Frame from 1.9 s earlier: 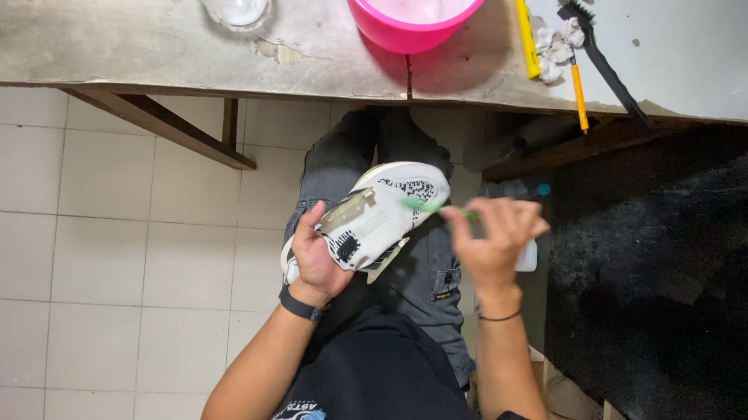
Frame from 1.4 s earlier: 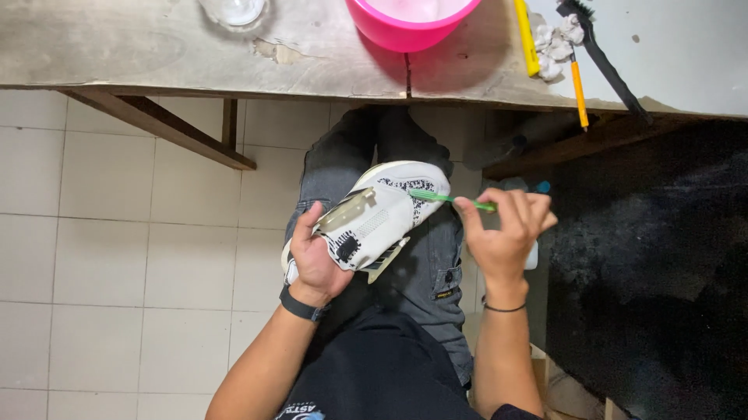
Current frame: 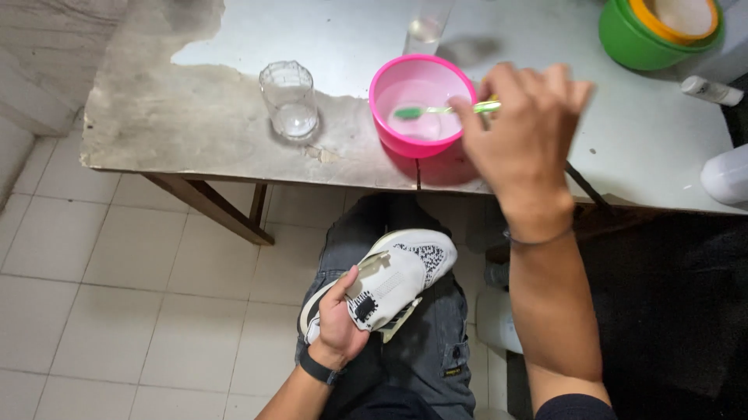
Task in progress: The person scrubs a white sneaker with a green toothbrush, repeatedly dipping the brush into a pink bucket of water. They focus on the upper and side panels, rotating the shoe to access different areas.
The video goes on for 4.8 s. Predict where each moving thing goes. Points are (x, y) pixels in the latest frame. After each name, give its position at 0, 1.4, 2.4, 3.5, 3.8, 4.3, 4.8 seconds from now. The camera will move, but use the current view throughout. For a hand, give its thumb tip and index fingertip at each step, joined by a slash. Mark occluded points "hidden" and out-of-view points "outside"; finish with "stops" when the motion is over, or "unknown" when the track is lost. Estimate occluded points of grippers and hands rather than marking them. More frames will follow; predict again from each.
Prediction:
green toothbrush: (458, 110) (412, 264) (399, 274) (399, 281) (428, 261) (426, 265) (437, 259)
left hand: (355, 268)/(386, 256) (352, 256)/(387, 255) (346, 263)/(389, 263) (341, 261)/(393, 258) (338, 259)/(390, 256) (339, 262)/(392, 258) (330, 266)/(387, 258)
right hand: (452, 98)/(487, 99) (409, 262)/(431, 265) (389, 269)/(405, 271) (391, 279)/(409, 279) (423, 260)/(444, 261) (417, 260)/(434, 265) (436, 256)/(455, 258)

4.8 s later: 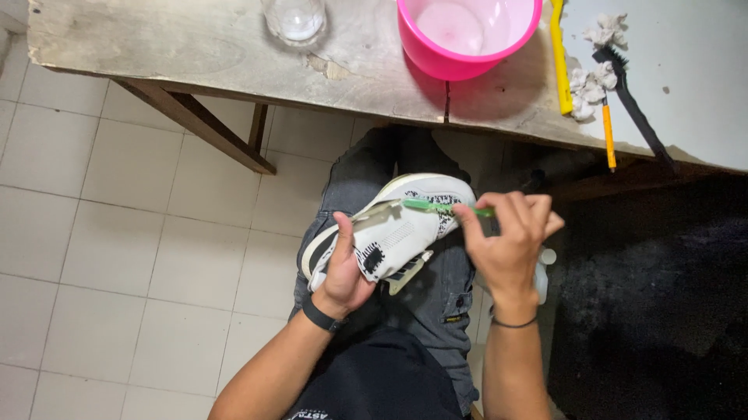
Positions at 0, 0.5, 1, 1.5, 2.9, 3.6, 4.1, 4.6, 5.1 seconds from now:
green toothbrush: (456, 209) (400, 237) (403, 237) (453, 212) (430, 230) (466, 221) (438, 219) (463, 221) (423, 234)
left hand: (333, 208)/(399, 203) (323, 215)/(396, 205) (325, 213)/(396, 204) (321, 213)/(390, 204) (319, 203)/(394, 200) (353, 219)/(386, 206) (348, 217)/(390, 203) (335, 216)/(384, 203) (312, 203)/(387, 195)
right hand: (456, 206)/(477, 209) (393, 232)/(412, 232) (396, 233)/(416, 232) (451, 212)/(472, 213) (421, 228)/(445, 232) (466, 213)/(485, 225) (434, 215)/(456, 226) (463, 220)/(485, 231) (420, 230)/(441, 234)

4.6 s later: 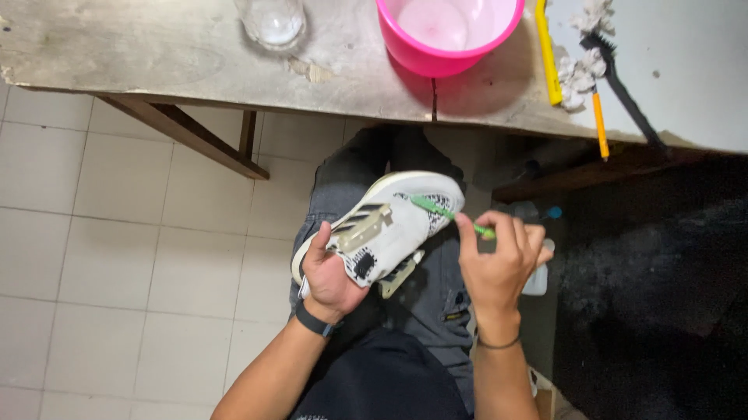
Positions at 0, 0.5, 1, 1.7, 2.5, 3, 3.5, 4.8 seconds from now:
green toothbrush: (457, 219) (417, 235) (553, 65) (553, 4) (454, 218) (413, 240) (399, 239) (439, 217)
left hand: (327, 221)/(376, 206) (302, 210)/(378, 198) (332, 207)/(384, 200) (330, 210)/(381, 200) (305, 206)/(375, 199) (300, 204)/(379, 198) (303, 205)/(379, 198) (295, 204)/(379, 198)
right hand: (457, 218)/(480, 229) (414, 231)/(435, 234) (558, 51)/(610, 75) outside (456, 215)/(483, 226) (410, 234)/(434, 241) (398, 238)/(424, 241) (432, 214)/(457, 220)

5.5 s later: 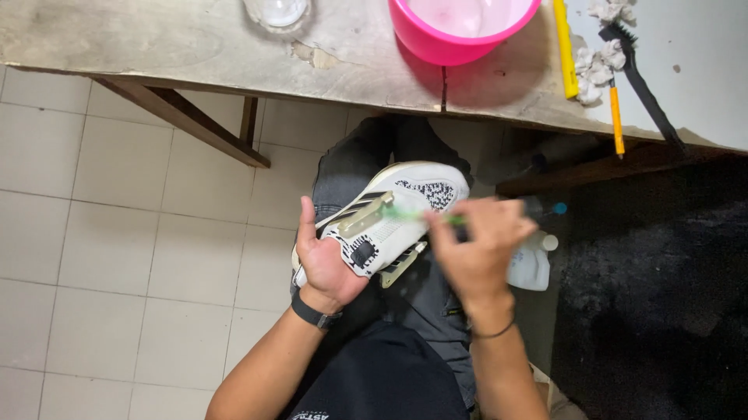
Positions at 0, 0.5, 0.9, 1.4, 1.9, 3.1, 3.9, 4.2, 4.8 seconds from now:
white sneaker with black pattern: (386, 217) (386, 216) (388, 217) (389, 216) (389, 217) (382, 218) (381, 217) (381, 219) (376, 202)
green toothbrush: (435, 217) (460, 209) (443, 221) (475, 207) (438, 216) (443, 202) (423, 225) (428, 230) (519, 183)
left hand: (304, 194)/(386, 191) (300, 194)/(383, 191) (305, 191)/(389, 190) (301, 192)/(387, 191) (300, 192)/(388, 190) (292, 194)/(381, 187) (302, 189)/(384, 191) (302, 190)/(382, 191) (287, 185)/(369, 172)
right hand: (425, 211)/(447, 220) (458, 206)/(484, 214) (437, 215)/(460, 224) (471, 205)/(500, 216) (432, 210)/(456, 219) (441, 197)/(466, 204) (418, 221)/(443, 227) (422, 226)/(448, 232) (516, 182)/(556, 192)

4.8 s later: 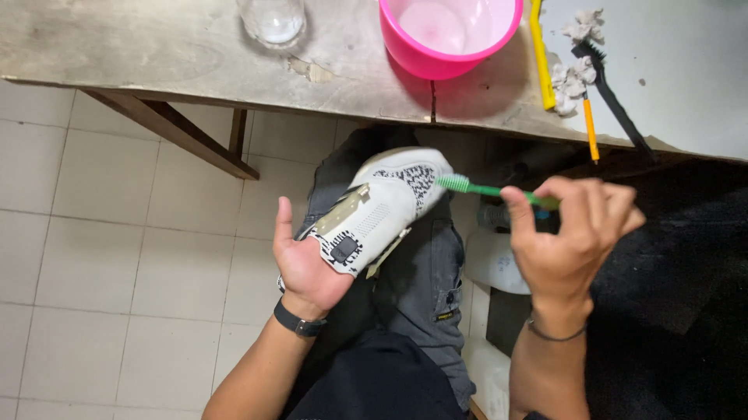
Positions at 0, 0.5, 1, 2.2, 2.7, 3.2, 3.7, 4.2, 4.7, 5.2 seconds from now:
green toothbrush: (505, 192) (488, 35) (545, 12) (426, 226) (413, 233) (428, 220) (448, 208) (453, 207) (428, 221) (427, 228)
left hand: (285, 197)/(364, 184) (322, 201)/(367, 189) (329, 199)/(373, 189) (337, 191)/(380, 188) stops
right hand: (502, 192)/(539, 200) (485, 21)/(535, 1) outside (423, 221)/(451, 213) (411, 228)/(435, 226) (425, 214)/(450, 215) (446, 207)/(472, 208) (452, 205)/(478, 207) (426, 215)/(452, 215) (425, 224)/(452, 222)

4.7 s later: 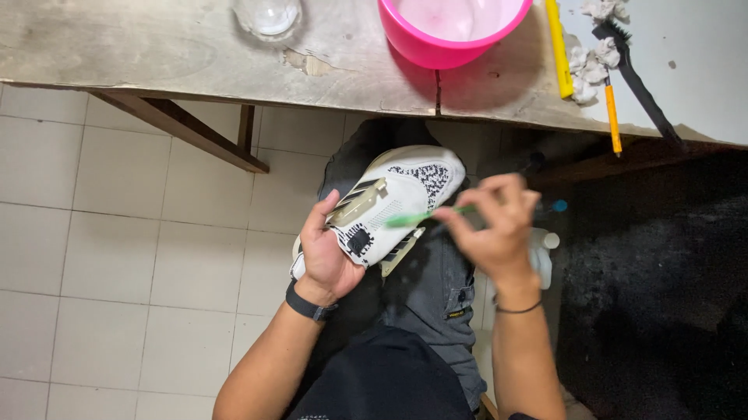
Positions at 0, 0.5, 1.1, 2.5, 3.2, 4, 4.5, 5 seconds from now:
green toothbrush: (436, 215) (435, 222) (431, 221) (444, 215) (558, 163) (537, 4) (469, 190) (435, 217)
right hand: (434, 209)/(462, 209) (432, 218)/(461, 216) (430, 217)/(455, 219) (442, 210)/(469, 213) (577, 161)/(604, 170) outside (475, 179)/(508, 184) (432, 211)/(462, 216)

